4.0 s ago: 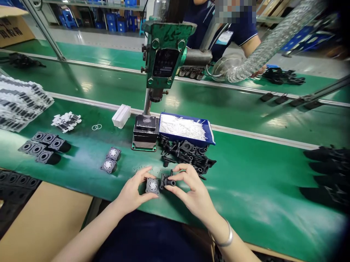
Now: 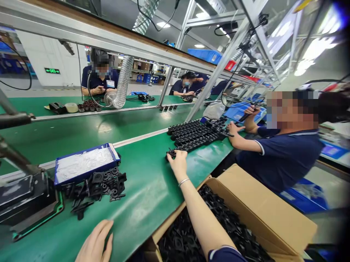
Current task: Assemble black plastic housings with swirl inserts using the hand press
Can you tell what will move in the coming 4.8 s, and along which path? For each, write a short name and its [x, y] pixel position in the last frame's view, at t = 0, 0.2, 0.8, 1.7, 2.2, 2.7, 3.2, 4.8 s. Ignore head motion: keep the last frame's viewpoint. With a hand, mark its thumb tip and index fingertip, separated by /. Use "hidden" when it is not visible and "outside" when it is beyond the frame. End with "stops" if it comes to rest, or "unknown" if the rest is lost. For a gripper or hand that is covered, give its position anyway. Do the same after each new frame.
black square cover with spout: hidden hidden [102, 212] [89, 238] outside outside outside outside
left hand: [108, 237]/[112, 221] [108, 238]/[114, 223] outside outside/[60, 257] outside/[54, 255] outside/[57, 255] outside/[61, 255] [9, 201]/[1, 190]
right hand: [170, 154]/[175, 152] [159, 156]/[164, 152] [105, 212]/[108, 209] [92, 239]/[93, 234] outside outside outside outside

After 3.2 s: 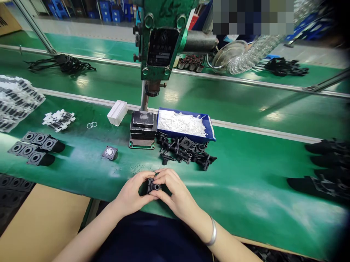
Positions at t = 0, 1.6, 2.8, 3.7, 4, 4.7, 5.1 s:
black housing with white swirl insert: [150, 187] [140, 120] [330, 184] [338, 134] outside hidden hidden
black housing with white swirl insert: [110, 154] hidden hidden hidden hidden [111, 156] [154, 185]
black square cover with spout: [156, 187] [141, 113] [345, 181] [346, 131] outside hidden hidden
black square cover with spout: hidden hidden hidden hidden hidden [205, 163] [174, 183]
left hand: [156, 195]/[154, 177] [150, 123]/[145, 111] unknown

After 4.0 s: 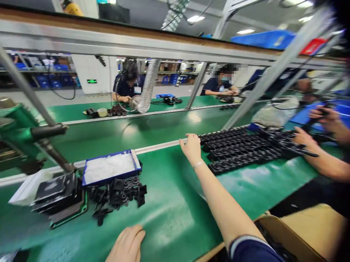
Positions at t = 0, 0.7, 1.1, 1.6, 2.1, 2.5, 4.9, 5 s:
black housing with white swirl insert: hidden outside outside outside outside outside [199, 149] hidden
black square cover with spout: hidden [122, 207] [104, 254] outside outside outside [199, 145] hidden
left hand: [131, 243]/[144, 233] outside/[12, 249] outside/[79, 252] outside/[81, 250] outside/[83, 250] outside/[63, 257] unknown
right hand: [178, 143]/[180, 140] [125, 215]/[123, 211] [106, 260]/[99, 249] outside outside outside/[61, 259] [194, 147]/[200, 144] unknown

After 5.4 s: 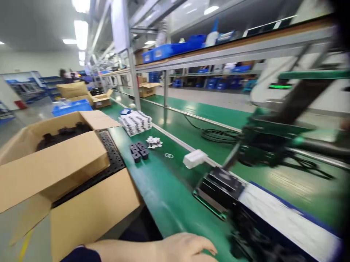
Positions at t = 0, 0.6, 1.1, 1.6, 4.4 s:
bunch of six black housings: [139, 151] [139, 151] [134, 149] [138, 155] [157, 173]
cardboard box full of black housings: [96, 189] [96, 189] [88, 192] [91, 195] hidden
left hand: outside [86, 212]/[80, 193] [87, 205]/[79, 193] [114, 196]/[116, 183] unknown

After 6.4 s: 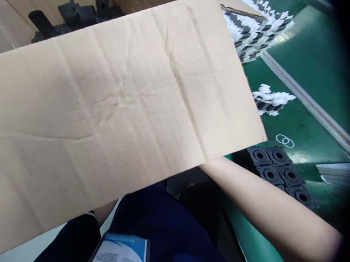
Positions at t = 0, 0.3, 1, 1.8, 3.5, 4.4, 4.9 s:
cardboard box partly filled with black housings: [98, 58] [98, 58] [98, 58] [98, 58] [86, 83] [63, 37] outside
cardboard box full of black housings: hidden hidden [161, 157] [144, 141] hidden hidden [129, 84]

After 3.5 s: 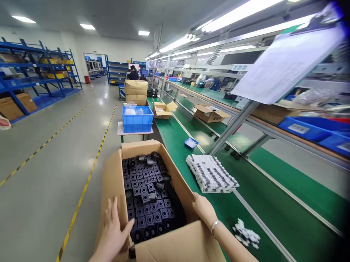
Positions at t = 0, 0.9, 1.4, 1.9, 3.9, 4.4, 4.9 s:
cardboard box partly filled with black housings: [153, 200] [155, 186] [157, 177] [146, 185] outside outside outside

